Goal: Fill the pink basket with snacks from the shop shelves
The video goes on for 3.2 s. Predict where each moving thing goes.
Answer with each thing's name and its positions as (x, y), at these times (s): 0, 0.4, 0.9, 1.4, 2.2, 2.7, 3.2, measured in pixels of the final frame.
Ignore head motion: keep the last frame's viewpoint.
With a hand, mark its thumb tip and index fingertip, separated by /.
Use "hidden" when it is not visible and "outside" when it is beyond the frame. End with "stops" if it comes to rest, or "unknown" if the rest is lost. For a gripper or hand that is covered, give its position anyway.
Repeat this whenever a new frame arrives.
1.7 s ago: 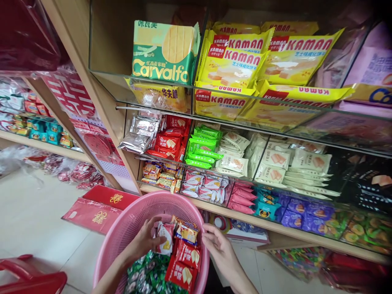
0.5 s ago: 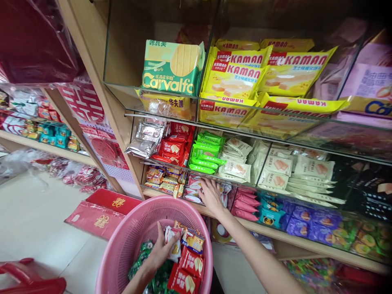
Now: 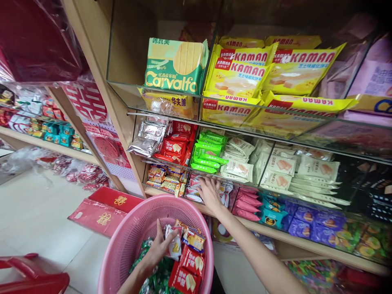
white and pink snack packet: hidden hidden (191, 215) (173, 219) (174, 243) (175, 244) (176, 244)
left hand: (176, 227)/(156, 221) (173, 226)/(157, 220) (167, 216)/(159, 205) (171, 219)/(172, 214) (174, 235)/(174, 232) stops
right hand: (200, 187)/(198, 179) (200, 187)/(198, 184) (194, 212)/(194, 209) (193, 219)/(192, 215) (202, 229)/(200, 228) stops

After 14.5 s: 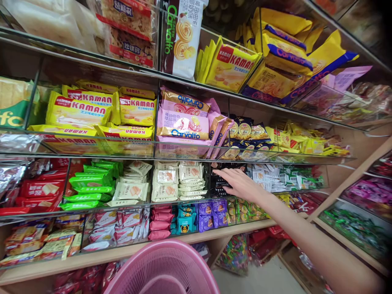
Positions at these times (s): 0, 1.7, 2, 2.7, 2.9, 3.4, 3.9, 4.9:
bunch of black snack packets: hidden hidden (226, 180) (228, 184) (225, 183) (230, 220) (184, 277) (175, 282)
right hand: (225, 185)/(213, 171) (223, 186)/(216, 171) (226, 186)/(220, 170) (232, 192)/(227, 177) (233, 193)/(229, 179) (232, 222)/(242, 204) (189, 269)/(185, 259) (201, 267)/(183, 257)

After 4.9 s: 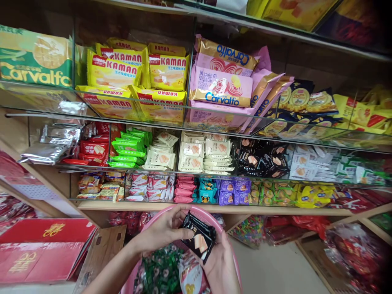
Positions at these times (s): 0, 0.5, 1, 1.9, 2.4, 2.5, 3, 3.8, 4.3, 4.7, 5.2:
bunch of black snack packets: (198, 235) (199, 245) (196, 236) (195, 250) (195, 250) (197, 255) (195, 257) (196, 271) (198, 255) (198, 233) (195, 235)
left hand: (194, 234)/(195, 211) (201, 238)/(204, 218) (196, 234)/(183, 205) (189, 242)/(207, 217) (203, 277)/(226, 265) (201, 279)/(223, 261) (186, 261)/(211, 242) (188, 285)/(211, 254) (194, 275)/(211, 235) (194, 249)/(206, 218) (191, 245)/(199, 224)
right hand: (222, 230)/(204, 219) (205, 236)/(187, 244) (204, 239)/(198, 228) (199, 234)/(185, 237) unknown

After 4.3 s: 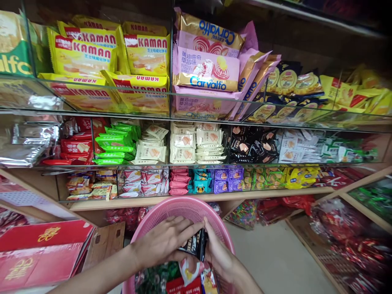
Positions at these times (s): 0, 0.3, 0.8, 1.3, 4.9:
pink plastic basket: (179, 256) (179, 256) (179, 256) (182, 251) (189, 213)
bunch of black snack packets: (194, 243) (193, 222) (192, 224) (197, 228) hidden
left hand: (191, 261)/(205, 223) (190, 237)/(201, 207) (188, 234)/(195, 214) (193, 234)/(202, 222) unknown

